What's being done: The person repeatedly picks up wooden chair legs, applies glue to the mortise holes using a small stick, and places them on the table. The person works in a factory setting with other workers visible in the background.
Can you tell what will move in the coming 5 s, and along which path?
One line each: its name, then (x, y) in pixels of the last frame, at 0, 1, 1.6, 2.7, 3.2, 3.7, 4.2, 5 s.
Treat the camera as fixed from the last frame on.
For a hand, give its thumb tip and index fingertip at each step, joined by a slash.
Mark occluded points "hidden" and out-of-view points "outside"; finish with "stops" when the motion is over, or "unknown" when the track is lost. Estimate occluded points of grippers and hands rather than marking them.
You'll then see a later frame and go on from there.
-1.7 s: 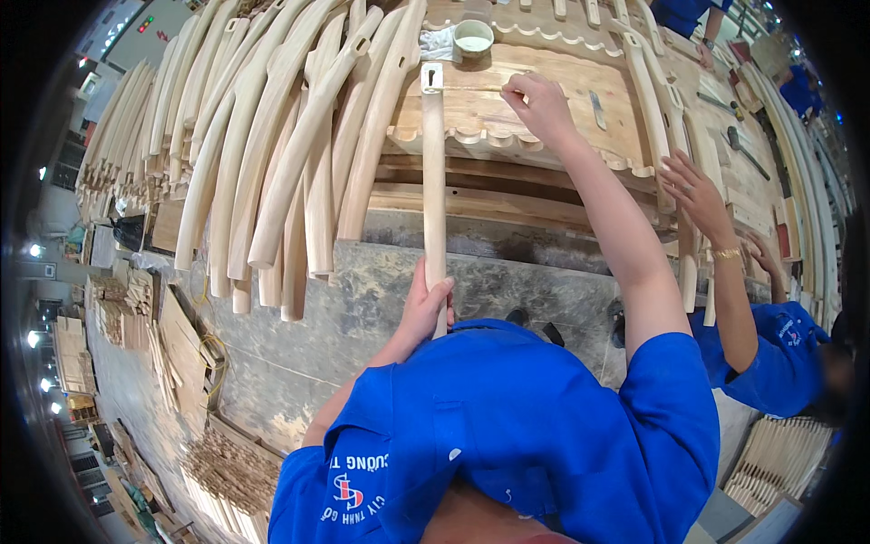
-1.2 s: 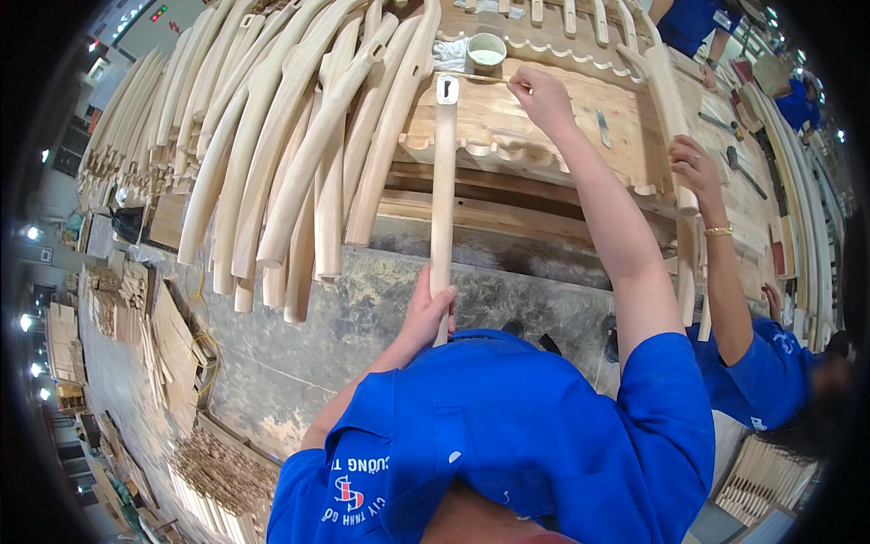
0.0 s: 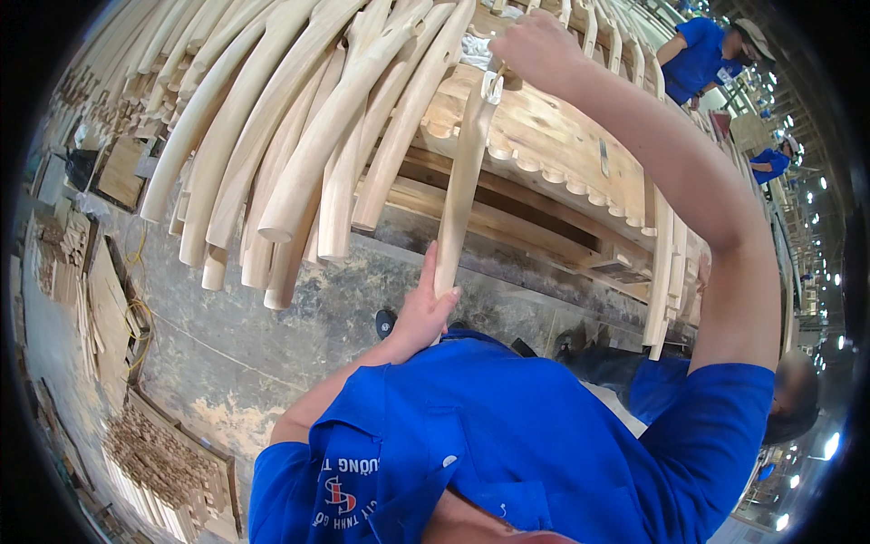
thin wooden glue stick: (499, 73) (521, 74) (509, 89) (580, 124) (712, 220) (699, 281) (705, 302) (601, 140)
wooden chair leg with mortise: (462, 188) (446, 201) (443, 197) (522, 182) (641, 173) (644, 158) stops
left hand: (457, 291)/(429, 244) (443, 290)/(419, 247) (438, 289)/(417, 246) (497, 293)/(487, 240) (629, 230)/(625, 211) (647, 195)/(632, 166) (641, 174)/(623, 148) (225, 42)/(208, 44)
right hand: (519, 54)/(517, 54) (544, 68)/(551, 69) (525, 95)/(532, 100) (583, 130)/(576, 140) (708, 232)/(701, 231) (692, 298)/(689, 292) (701, 309)/(697, 302) (613, 168)/(599, 174)

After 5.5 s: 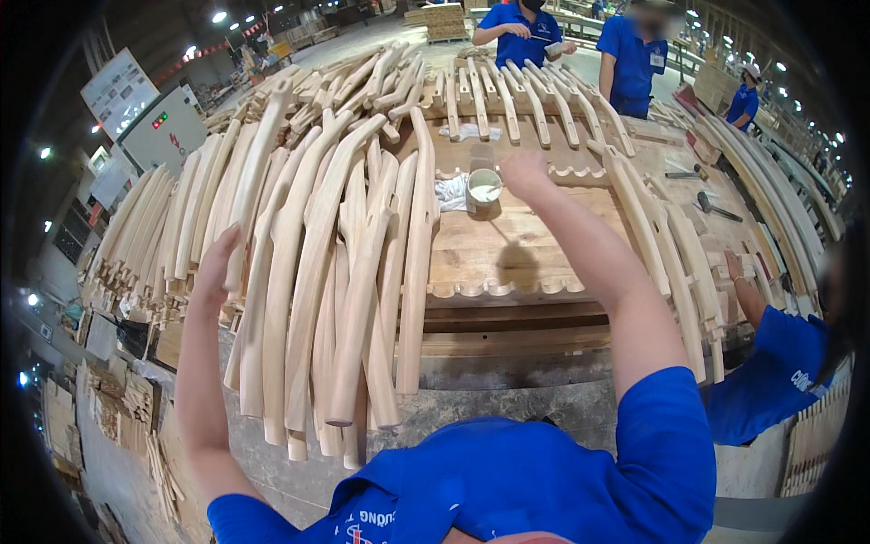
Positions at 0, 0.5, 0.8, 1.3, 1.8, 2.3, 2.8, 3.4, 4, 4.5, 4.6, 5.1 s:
thin wooden glue stick: (495, 181) (510, 191) (512, 186) (506, 184) (506, 187) (511, 185) (520, 186) (525, 227) (529, 226) (527, 224) (524, 226) (532, 222)
wooden chair leg with mortise: (254, 180) (359, 260) (453, 298) (473, 317) (490, 330) (489, 332) (493, 333) stops
left hand: (240, 227)/(249, 233) (390, 407)/(372, 386) (482, 416)/(468, 405) (504, 412)/(493, 405) (510, 421)/(501, 409) (507, 412)/(501, 407) (513, 422)/(508, 415) (517, 420)/(510, 416) stops
right hand: (515, 174)/(516, 174) (525, 195)/(525, 199) (525, 193)/(526, 198) (523, 187)/(523, 185) (527, 188)/(525, 186) (529, 189)/(531, 189) (533, 194)/(534, 197) (550, 226)/(550, 227) (549, 228)/(556, 229) (547, 227)/(553, 227) (545, 229)/(550, 230) (551, 227)/(557, 227)

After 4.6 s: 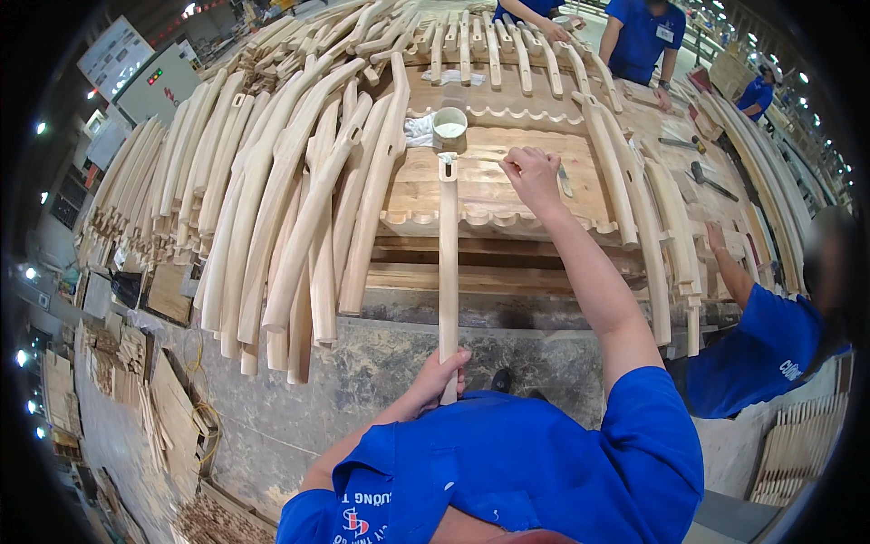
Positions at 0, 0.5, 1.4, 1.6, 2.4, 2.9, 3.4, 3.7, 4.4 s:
thin wooden glue stick: (483, 159) (491, 155) (485, 156) (484, 161) (484, 169) (444, 149) (449, 161) (450, 155) (455, 151)
right hand: (504, 163)/(510, 164) (510, 161)/(517, 162) (504, 160)/(511, 159) (505, 167)/(511, 166) (506, 175)/(514, 176) (456, 133)/(456, 132) (453, 144)/(458, 146) (449, 132)/(454, 137) (467, 128)/(463, 127)

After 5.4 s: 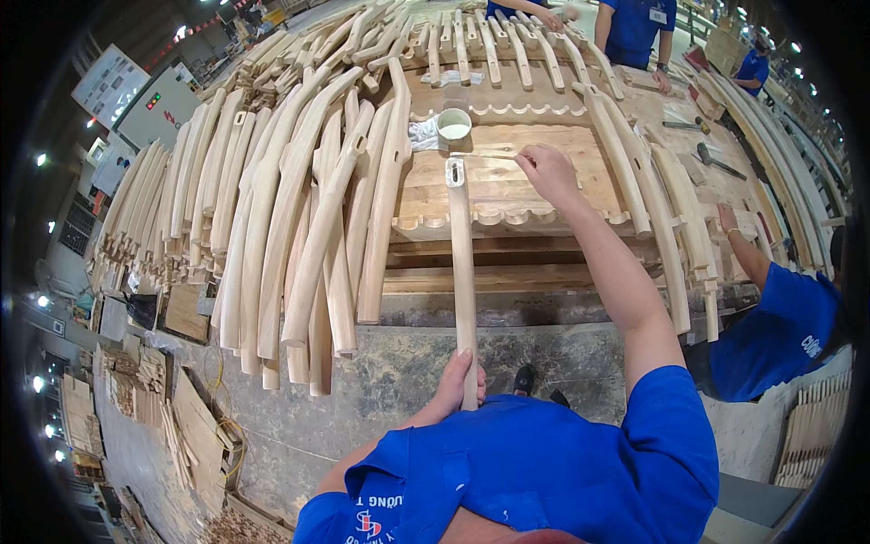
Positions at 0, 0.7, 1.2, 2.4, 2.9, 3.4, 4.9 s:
thin wooden glue stick: (492, 156) (488, 167) (490, 162) (520, 167) (724, 237) (744, 296) (744, 234)
wooden chair leg with mortise: (464, 273) (463, 274) (462, 274) (466, 271) (518, 214) (660, 150) (595, 141)
left hand: (465, 350)/(476, 358) (466, 351)/(475, 358) (465, 348)/(472, 356) (469, 349)/(470, 348) (539, 321)/(526, 287) (670, 198)/(661, 168) (568, 192)/(549, 202)
right hand: (517, 157)/(522, 160) (510, 166)/(516, 168) (512, 161)/(517, 162) (545, 182)/(550, 187) (728, 264)/(722, 260) (746, 325)/(743, 320) (747, 247)/(743, 245)

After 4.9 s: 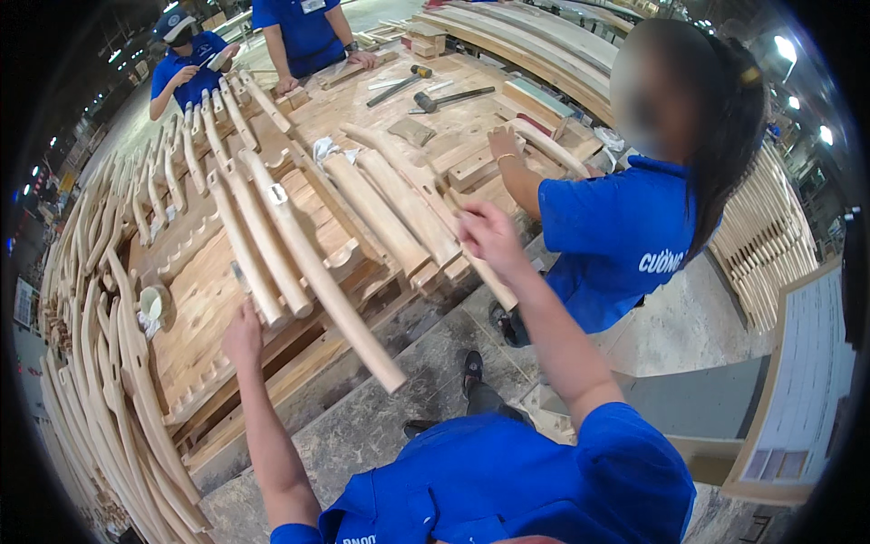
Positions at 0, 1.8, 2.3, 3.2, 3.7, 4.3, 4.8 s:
thin wooden glue stick: (450, 194) (419, 93) (385, 77) (380, 207) (389, 230) (464, 295) (459, 333)
right hand: (464, 207)/(458, 208) (431, 106)/(428, 107) (390, 98)/(387, 101) (399, 227)/(388, 229) (423, 256)/(414, 260) (478, 323)/(470, 326) (477, 366)/(470, 368)

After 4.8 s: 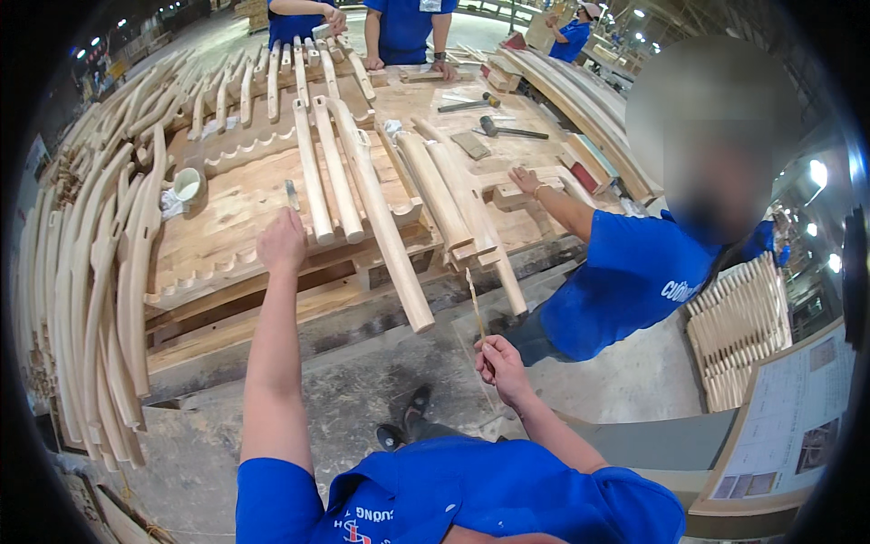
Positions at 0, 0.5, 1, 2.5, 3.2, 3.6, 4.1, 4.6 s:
thin wooden glue stick: (477, 310) (477, 283) (529, 195) (490, 219) (494, 196) (483, 200) (496, 149) (529, 126)
left hand: (293, 211)/(289, 221) (284, 213)/(278, 223) (271, 214)/(262, 229) (262, 218)/(250, 240) (264, 217)/(253, 239) (268, 213)/(257, 234) (260, 221)/(248, 240) (267, 224)/(260, 242)
right hand: (484, 344)/(477, 345) (488, 318)/(479, 318) (531, 219)/(524, 220) (511, 243)/(503, 239) (513, 224)/(508, 219) (505, 229)/(498, 230) (511, 175)/(499, 178) (534, 146)/(529, 143)

